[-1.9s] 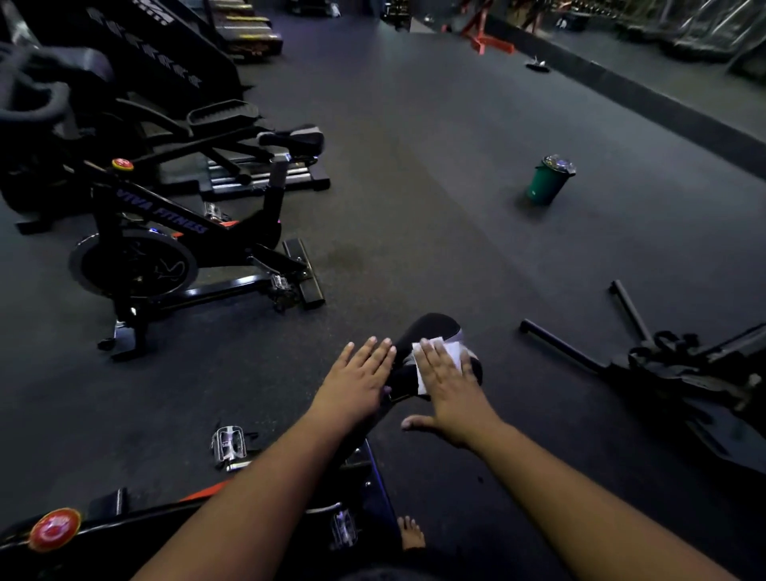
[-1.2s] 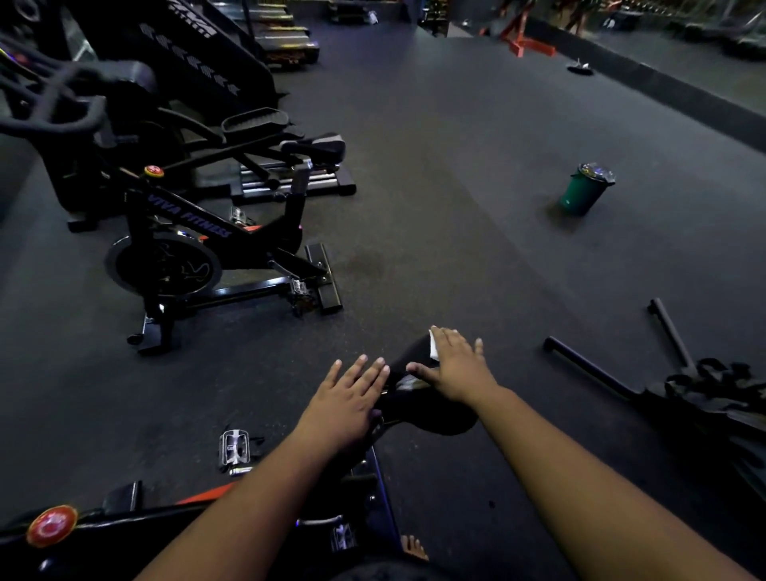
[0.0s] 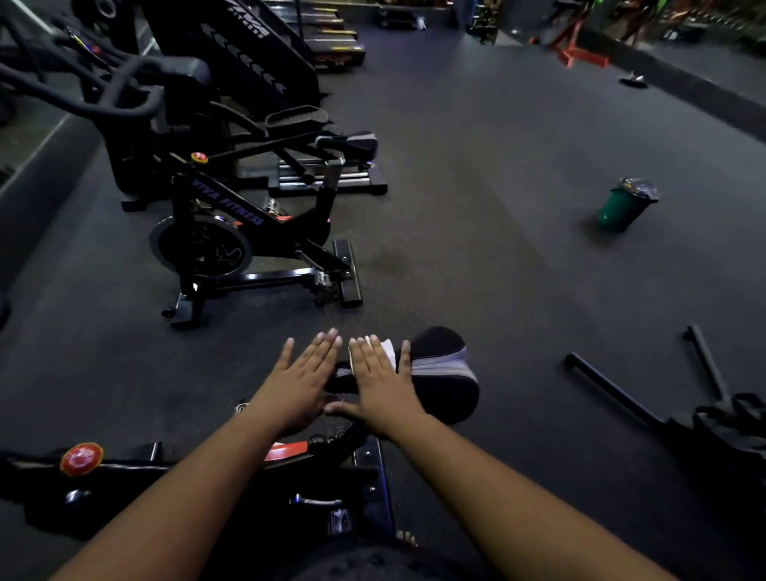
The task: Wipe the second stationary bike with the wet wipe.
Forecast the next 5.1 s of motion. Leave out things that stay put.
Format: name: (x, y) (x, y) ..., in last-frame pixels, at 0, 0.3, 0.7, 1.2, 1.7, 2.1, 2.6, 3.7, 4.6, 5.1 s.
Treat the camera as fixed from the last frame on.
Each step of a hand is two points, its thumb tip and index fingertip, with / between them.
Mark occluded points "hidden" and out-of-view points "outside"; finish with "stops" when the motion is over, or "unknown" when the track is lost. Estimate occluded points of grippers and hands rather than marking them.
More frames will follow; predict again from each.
white wet wipe: (378, 355) (422, 378) (392, 372) (450, 367) (370, 357) (325, 400) (314, 450) (315, 441) (318, 455) (280, 488)
left hand: (332, 405)/(335, 334) (354, 412)/(349, 340) (329, 405)/(346, 340) (354, 411)/(353, 341) (322, 411)/(312, 347) (304, 443)/(303, 379) (268, 519)/(260, 456) (224, 476)/(230, 448) (225, 483)/(231, 450) (235, 505)/(231, 460)
right hand: (324, 408)/(354, 340) (387, 448)/(406, 372) (363, 445)/(380, 363) (403, 410)/(448, 346) (321, 396)/(355, 344) (336, 426)/(310, 404) (315, 464)/(299, 443) (313, 460)/(311, 449) (318, 481)/(318, 477) (279, 480)/(284, 482)

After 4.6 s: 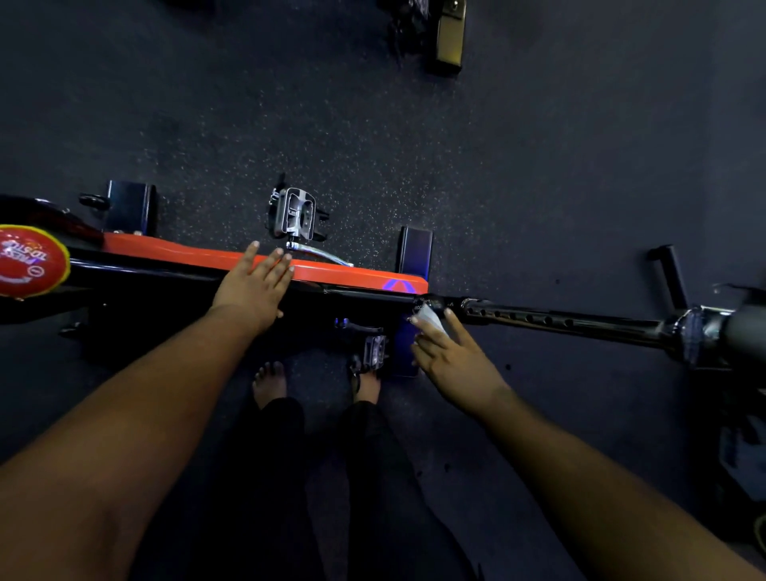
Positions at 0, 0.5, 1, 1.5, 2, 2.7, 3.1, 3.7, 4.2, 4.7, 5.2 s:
white wet wipe: (430, 319) (422, 395) (252, 419) outside outside outside outside hidden hidden hidden hidden
left hand: (284, 305)/(291, 261) (331, 380)/(322, 307) (226, 498)/(78, 381) unknown
right hand: (429, 357)/(422, 344) (419, 381)/(432, 391) (289, 415)/(249, 431) (21, 447)/outside outside (37, 340)/(5, 304) (53, 292)/outside unknown

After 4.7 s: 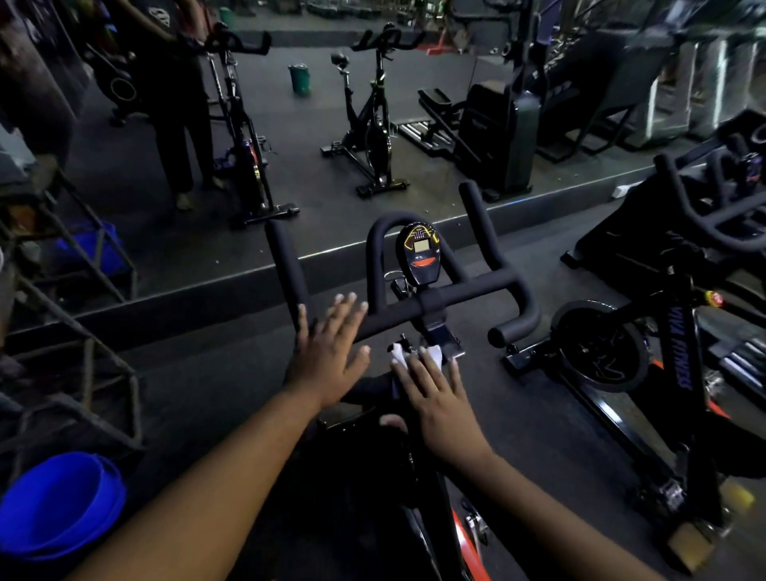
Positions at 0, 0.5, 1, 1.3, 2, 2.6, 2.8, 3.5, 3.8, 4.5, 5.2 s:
white wet wipe: (415, 358) (388, 370) (417, 363) (364, 376) (410, 370) (317, 347) (366, 304) (273, 233) (303, 304) (337, 372) (387, 357)
left hand: (369, 348)/(363, 303) (332, 359)/(327, 308) (330, 358)/(329, 308) (325, 360)/(328, 308) (313, 364)/(330, 317) (279, 294)/(308, 252) (279, 297)/(306, 251) (258, 262)/(271, 201) (262, 280)/(274, 221) (289, 321)/(313, 261) (281, 315)/(314, 264)
right hand: (385, 411)/(398, 365) (337, 427)/(373, 376) (350, 405)/(402, 372) (331, 409)/(343, 367) (385, 406)/(405, 359) (313, 364)/(323, 332) (364, 321)/(374, 292) (276, 254)/(287, 224) (283, 337)/(296, 303) (312, 401)/(330, 369) (316, 370)/(402, 357)

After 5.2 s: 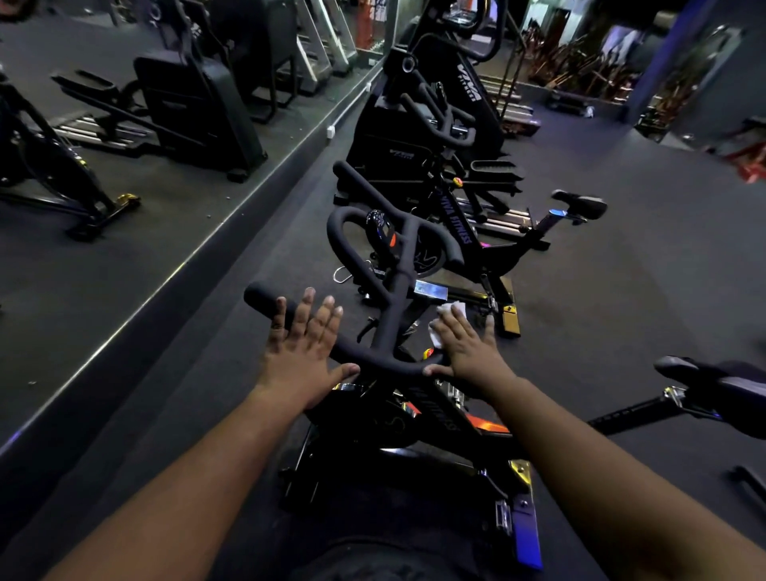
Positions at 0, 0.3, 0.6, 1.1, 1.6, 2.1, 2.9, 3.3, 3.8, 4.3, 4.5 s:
white wet wipe: (449, 320) (433, 358) (437, 356) (408, 370) (392, 314) (379, 301) (412, 269) (422, 267) (377, 208) (376, 213) (375, 219)
left hand: (358, 358)/(332, 298) (361, 356)/(334, 297) (359, 356)/(335, 298) (364, 353)/(332, 298) (401, 346)/(347, 294) (406, 351)/(342, 299) (412, 331)/(377, 282) (418, 331)/(366, 290) (415, 310)/(361, 276) (412, 313)/(353, 284) (408, 319)/(344, 298)
right hand: (426, 369)/(434, 318) (401, 415)/(417, 362) (423, 403)/(423, 351) (417, 399)/(398, 364) (394, 343)/(377, 305) (395, 345)/(375, 309) (417, 303)/(396, 270) (428, 260)/(412, 249) (383, 260)/(364, 206) (377, 250)/(356, 216) (384, 259)/(370, 224)

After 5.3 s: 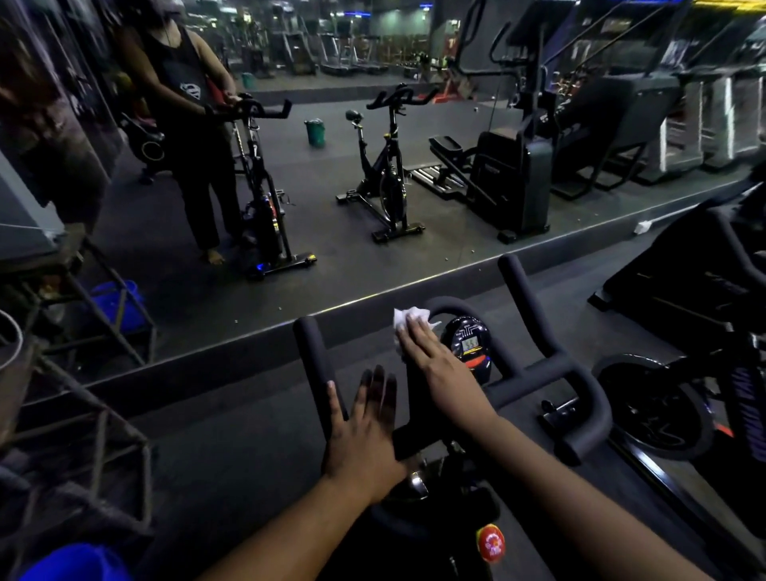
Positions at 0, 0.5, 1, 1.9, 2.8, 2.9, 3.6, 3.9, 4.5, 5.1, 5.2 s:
white wet wipe: (410, 321) (422, 394) (417, 308) (434, 305) (492, 318) (506, 344) (524, 370) (527, 370) (582, 364) (603, 408) (591, 427)
left hand: (429, 450)/(387, 376) (430, 455)/(393, 386) (469, 424)/(422, 358) (469, 424)/(422, 356) (467, 425)/(427, 356) (466, 425)/(426, 358) (461, 431)/(434, 364) (512, 443)/(519, 371) (550, 419)/(523, 363) stops
right hand: (425, 364)/(402, 327) (434, 431)/(398, 398) (433, 316)/(420, 305) (441, 304)/(434, 299) (506, 359)/(486, 324) (530, 387)/(496, 347) (509, 378)/(520, 361) (546, 396)/(519, 375) (580, 390)/(568, 367) (573, 470)/(582, 412) (565, 490)/(569, 424)

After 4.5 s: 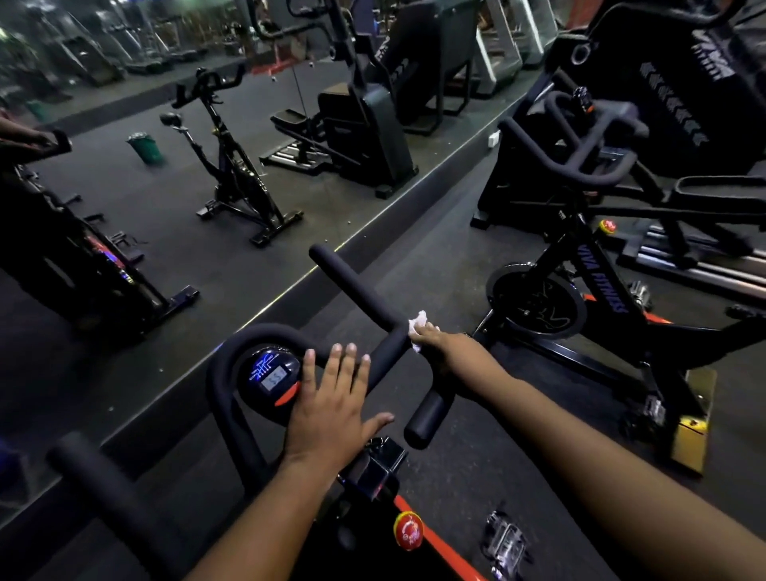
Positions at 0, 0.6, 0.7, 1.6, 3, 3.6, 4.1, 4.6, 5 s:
white wet wipe: (418, 328) (435, 374) (425, 402) (353, 261) (371, 290) (342, 280) (399, 313) (414, 403) (418, 397)
left hand: (391, 409)/(358, 357) (393, 415)/(359, 356) (391, 413)/(357, 357) (388, 422)/(356, 382) (386, 426)/(351, 379) (385, 423)/(352, 379) (387, 410)/(353, 358) (390, 412)/(361, 350) (361, 455)/(353, 402)
right hand: (423, 355)/(408, 337) (418, 456)/(426, 381) (411, 486)/(411, 404) (359, 274)/(351, 244) (376, 308)/(367, 274) (366, 307)/(337, 295) (420, 339)/(390, 310) (427, 409)/(412, 400) (414, 415)/(403, 387)

